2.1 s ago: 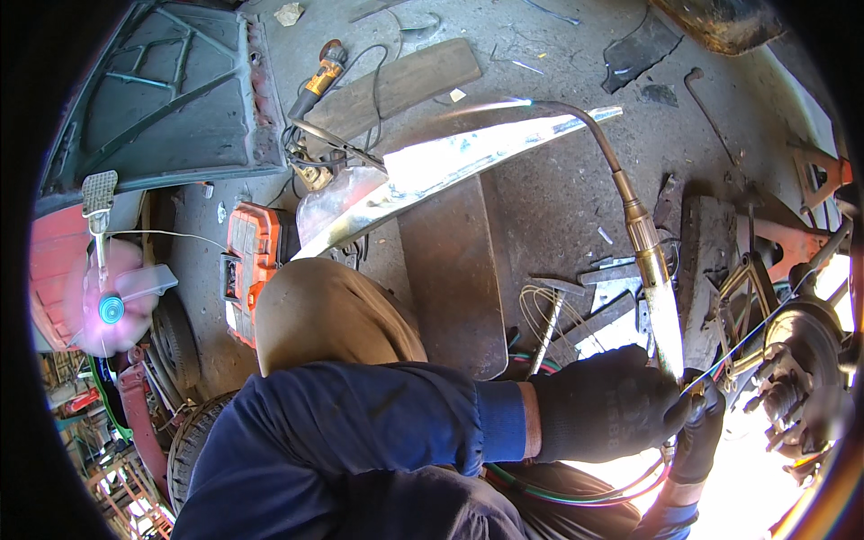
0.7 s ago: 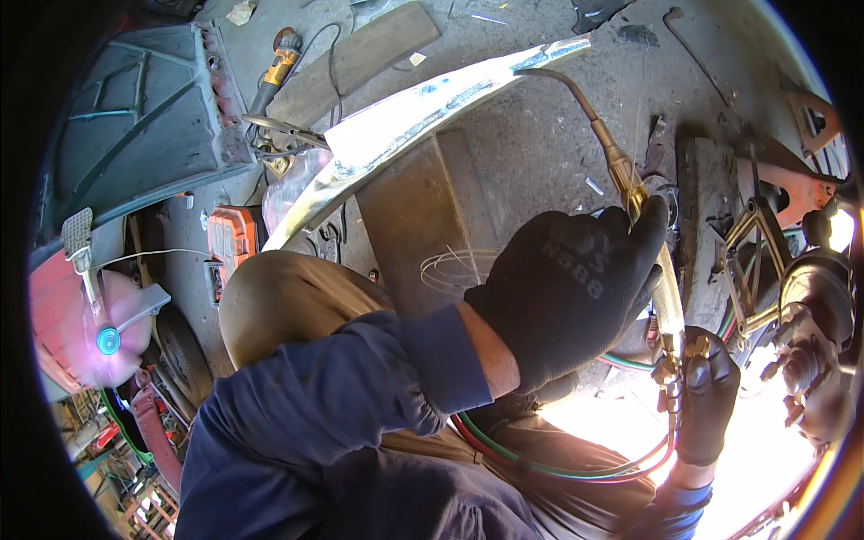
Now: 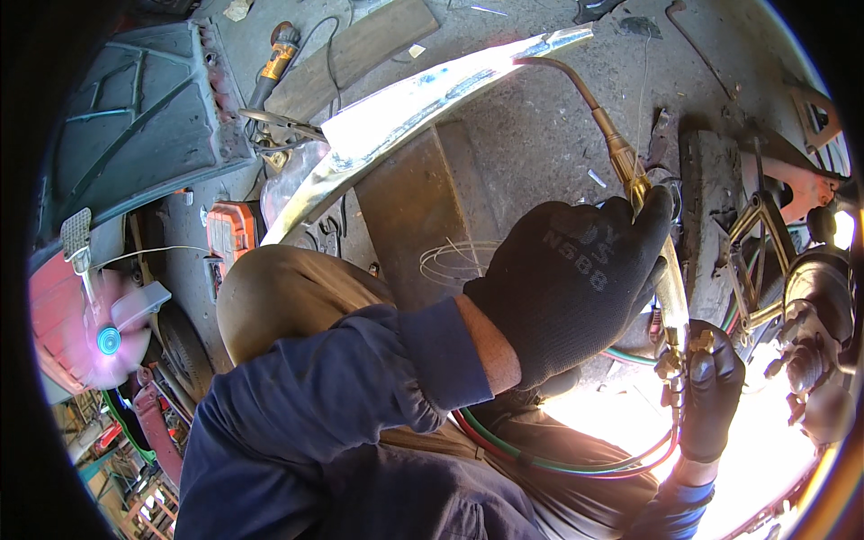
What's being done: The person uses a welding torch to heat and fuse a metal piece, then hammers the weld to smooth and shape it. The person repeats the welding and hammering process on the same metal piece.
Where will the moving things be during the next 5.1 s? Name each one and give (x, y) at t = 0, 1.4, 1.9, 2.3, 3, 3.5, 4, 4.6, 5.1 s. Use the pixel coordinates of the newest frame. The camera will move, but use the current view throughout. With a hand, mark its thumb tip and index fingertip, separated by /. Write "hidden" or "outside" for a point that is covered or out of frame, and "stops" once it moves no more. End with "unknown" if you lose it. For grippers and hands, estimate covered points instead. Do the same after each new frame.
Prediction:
thin filler wire: (643, 128) (641, 126) (659, 123) (660, 122) (645, 132) (647, 119) stops
left hand: (638, 283)/(651, 190) (633, 269)/(653, 196) (644, 299)/(662, 204) (641, 299)/(661, 203) (643, 272)/(653, 201) stops

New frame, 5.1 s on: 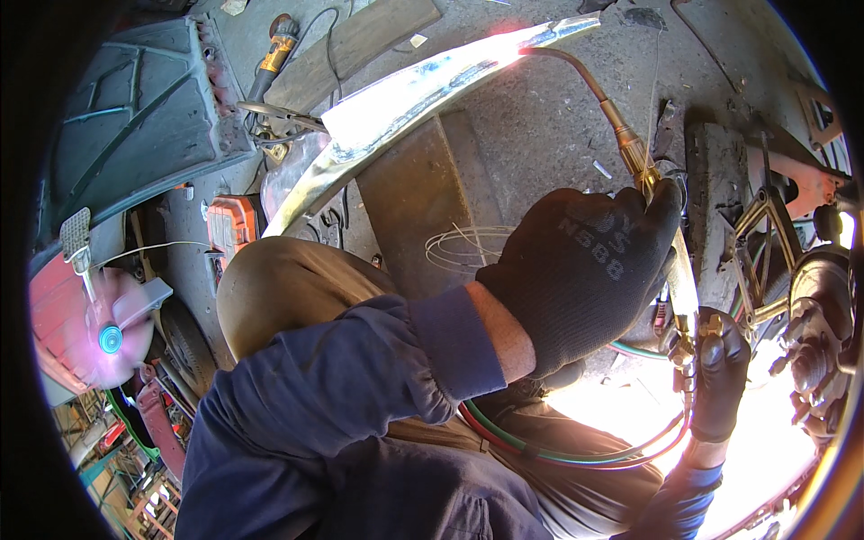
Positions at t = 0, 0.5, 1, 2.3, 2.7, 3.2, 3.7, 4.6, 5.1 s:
left hand: (641, 263)/(662, 189) (640, 258)/(664, 194) (635, 256)/(659, 201) (637, 256)/(657, 193) (639, 257)/(661, 192) (636, 265)/(659, 193) (636, 271)/(657, 195) (623, 260)/(652, 200) (634, 271)/(660, 195)

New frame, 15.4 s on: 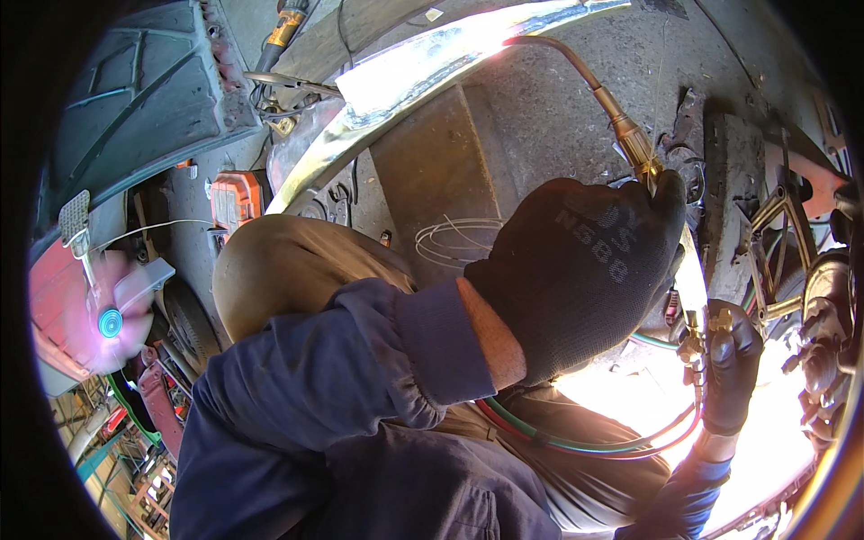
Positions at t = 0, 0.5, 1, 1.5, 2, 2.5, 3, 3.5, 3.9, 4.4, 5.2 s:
brass welding torch: (663, 190) (660, 185) (659, 184) (657, 184) (656, 197) (636, 226) (684, 223) (731, 259) hidden hidden hidden
thin filler wire: (659, 97) (655, 91) (653, 89) (651, 90) (652, 118) (651, 149) (744, 194) hidden hidden hidden hidden
left hand: (645, 253)/(675, 197) (636, 249)/(671, 195) (635, 256)/(665, 198) (636, 257)/(668, 189) (651, 260)/(659, 184) (647, 312)/(656, 235) (644, 341)/(716, 271) unknown
right hand: (726, 336)/(702, 309) (726, 332)/(702, 305) (725, 334)/(700, 306) (725, 334)/(701, 305) (719, 338)/(696, 310) (713, 362)/(684, 323) (723, 362)/(714, 327) (735, 329)/(722, 293) (664, 211)/(648, 171) (584, 125)/(583, 100) (732, 260)/(713, 206)

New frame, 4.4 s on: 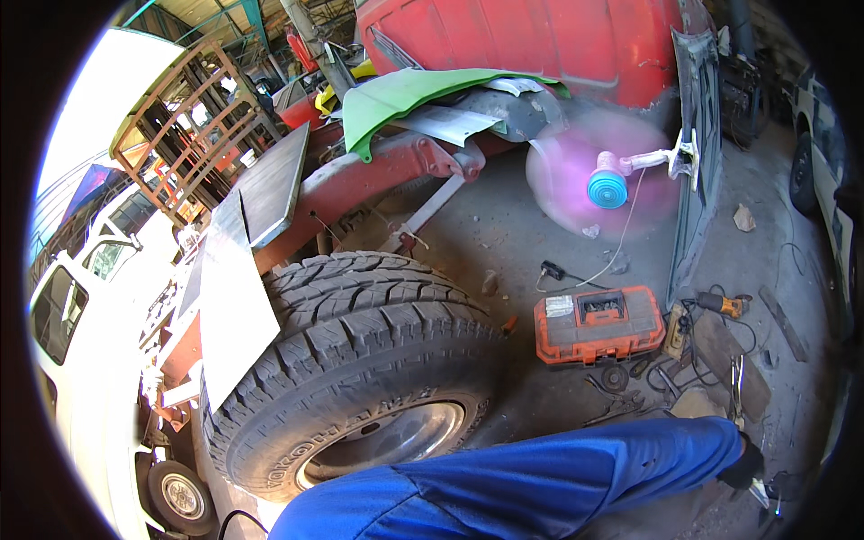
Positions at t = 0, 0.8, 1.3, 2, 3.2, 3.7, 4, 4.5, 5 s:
left hand: (733, 484)/(755, 472) (693, 465)/(697, 462) (740, 459)/(736, 458) (740, 470)/(740, 469) stops
right hand: (738, 530)/(736, 523) outside outside outside unknown

